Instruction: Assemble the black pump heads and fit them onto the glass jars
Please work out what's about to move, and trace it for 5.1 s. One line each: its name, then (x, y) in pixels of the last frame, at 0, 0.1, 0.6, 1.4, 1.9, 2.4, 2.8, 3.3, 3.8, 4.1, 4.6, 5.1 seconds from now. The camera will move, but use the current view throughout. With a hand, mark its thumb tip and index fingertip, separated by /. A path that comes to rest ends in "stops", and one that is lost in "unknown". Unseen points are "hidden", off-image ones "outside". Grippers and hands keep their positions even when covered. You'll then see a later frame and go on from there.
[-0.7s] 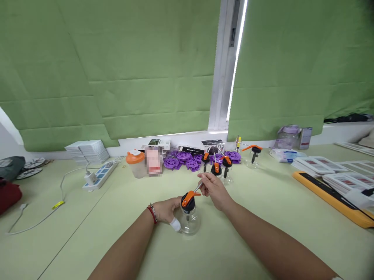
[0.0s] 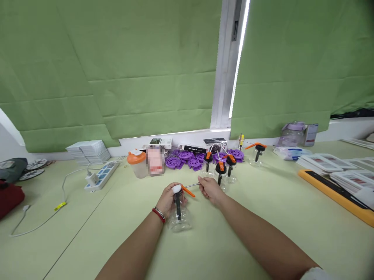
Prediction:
clear glass jar: (180, 218) (184, 218) (186, 216) (185, 217) (184, 209) (185, 200) (197, 209) (203, 202) (199, 200) (202, 208) (214, 201) (265, 183)
black pump head with orange lever: (178, 195) (181, 196) (183, 194) (182, 195) (176, 190) (172, 186) (180, 191) (182, 195) (180, 193) (183, 194) (178, 195) (176, 191)
left hand: (182, 186)/(182, 186) (185, 186)/(184, 186) (187, 186)/(187, 185) (187, 186)/(188, 186) (178, 181)/(180, 183) (171, 178)/(175, 181) (182, 184)/(183, 186) (181, 183)/(180, 193) (179, 182)/(180, 192) (182, 183)/(181, 193) (179, 183)/(178, 193) (175, 182)/(177, 187)
right hand: (197, 175)/(201, 184) (199, 176)/(203, 184) (201, 181)/(204, 183) (201, 181)/(205, 186) (206, 192)/(204, 193) (204, 181)/(204, 185) (200, 193)/(196, 203) (201, 212)/(203, 190) (206, 211)/(200, 195) (207, 195)/(199, 197) (226, 210)/(216, 210) (262, 194)/(273, 184)

